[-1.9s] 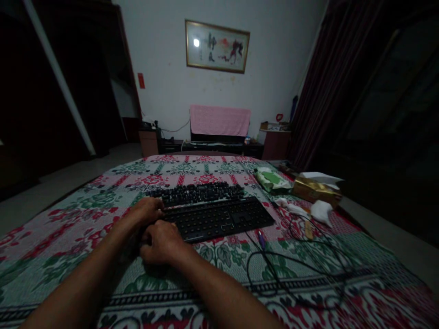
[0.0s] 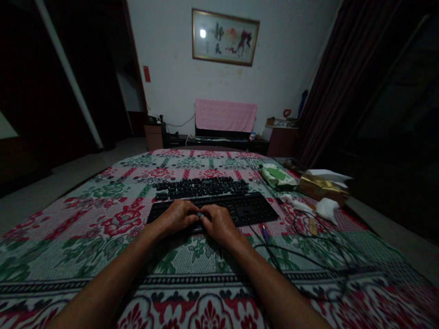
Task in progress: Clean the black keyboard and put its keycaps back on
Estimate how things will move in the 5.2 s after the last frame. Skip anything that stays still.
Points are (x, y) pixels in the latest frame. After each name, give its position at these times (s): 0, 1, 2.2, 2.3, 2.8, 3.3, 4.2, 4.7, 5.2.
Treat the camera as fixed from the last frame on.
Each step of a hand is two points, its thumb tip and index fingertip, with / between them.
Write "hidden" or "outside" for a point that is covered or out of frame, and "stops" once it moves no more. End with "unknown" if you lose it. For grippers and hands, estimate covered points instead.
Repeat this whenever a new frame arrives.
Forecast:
small black keycap: (199, 215) (159, 226) (140, 234) (140, 234) (140, 234) (140, 236) stops
left hand: (196, 216)/(201, 214) (163, 206)/(167, 201) (156, 205)/(162, 202) (156, 205)/(161, 202) (155, 208)/(159, 206) (149, 228)/(147, 230) (146, 233)/(147, 233) stops
right hand: (203, 218)/(199, 213) (168, 225)/(164, 222) (155, 232)/(150, 230) (155, 232)/(151, 232) (154, 234)/(154, 236) (154, 234)/(151, 234) (152, 235)/(150, 233) (152, 235)/(151, 234) (153, 231)/(154, 234)

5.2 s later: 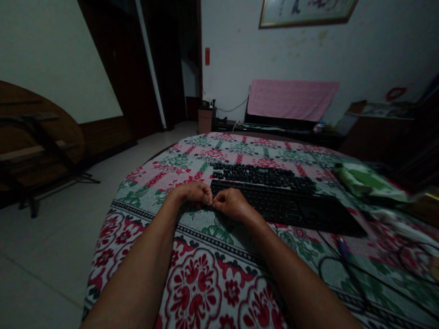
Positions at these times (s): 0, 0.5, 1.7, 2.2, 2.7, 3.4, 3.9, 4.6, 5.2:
small black keycap: hidden hidden hidden hidden hidden hidden hidden (222, 184) (231, 191)
left hand: (210, 204)/(210, 202) (211, 198)/(210, 198) (218, 181)/(218, 182) (215, 174)/(213, 173) unknown
right hand: (215, 203)/(214, 205) (220, 203)/(214, 205) (240, 196)/(236, 195) (241, 195)/(236, 195) (241, 196)/(236, 195) (240, 196)/(236, 195) (240, 196)/(236, 195) (238, 192)/(234, 185) (233, 194)/(229, 191)

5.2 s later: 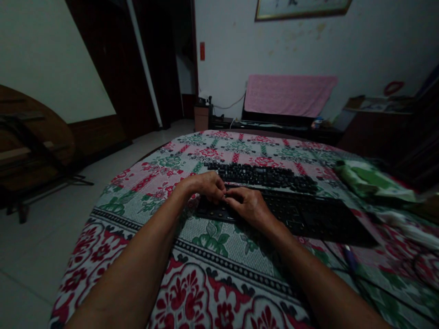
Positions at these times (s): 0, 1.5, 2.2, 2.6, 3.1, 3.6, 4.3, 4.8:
small black keycap: (225, 196) (228, 196) (218, 210) stops
left hand: (223, 199)/(226, 200) (212, 180)/(213, 182) (215, 185)/(213, 187) (215, 193)/(212, 192) (215, 210)/(213, 207) stops
right hand: (227, 199)/(223, 195) (233, 200)/(232, 196) (220, 211)/(221, 207) (220, 211)/(219, 208) stops

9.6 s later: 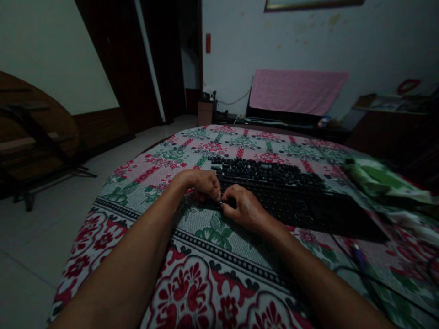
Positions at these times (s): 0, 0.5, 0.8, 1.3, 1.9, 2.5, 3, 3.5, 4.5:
small black keycap: (221, 202) (222, 201) (223, 199) (225, 193) (226, 189) (229, 188) (228, 190) (223, 199) (219, 203)
left hand: (218, 201)/(217, 201) (219, 200)/(217, 201) (218, 199)/(216, 198) (221, 193)/(220, 194) (225, 191)/(221, 192) (226, 187)/(225, 190) (224, 188)/(224, 191) (217, 190)/(216, 191) (218, 203)/(216, 201)
right hand: (226, 205)/(224, 203) (226, 204)/(224, 201) (227, 202)/(225, 197) (229, 193)/(227, 194) (230, 192)/(225, 192) (230, 192)/(228, 186) (230, 194)/(227, 187) (227, 201)/(222, 196) (223, 205)/(221, 202)

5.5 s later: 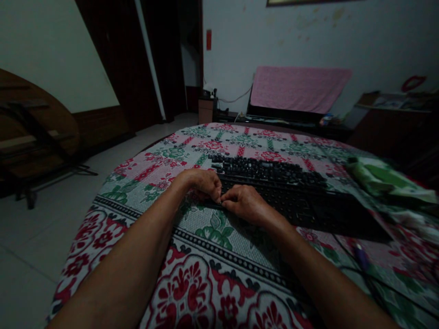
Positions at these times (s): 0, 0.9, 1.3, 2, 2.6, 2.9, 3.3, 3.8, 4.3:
small black keycap: hidden hidden hidden hidden hidden (219, 172) (222, 172) (238, 177) (236, 183)
left hand: (218, 203)/(217, 200) (219, 171)/(219, 168) (219, 172)/(219, 169) (220, 172)/(218, 170) (221, 173)/(218, 172) (221, 173)/(218, 174) (220, 170)/(218, 170) (234, 179)/(236, 176) (233, 183)/(236, 182)
right hand: (226, 202)/(219, 202) (243, 185)/(236, 185) (242, 186)/(236, 186) (242, 186)/(236, 186) (242, 186)/(236, 186) (241, 184)/(235, 188) (251, 195)/(243, 193) (242, 179)/(238, 174) (241, 187)/(237, 182)

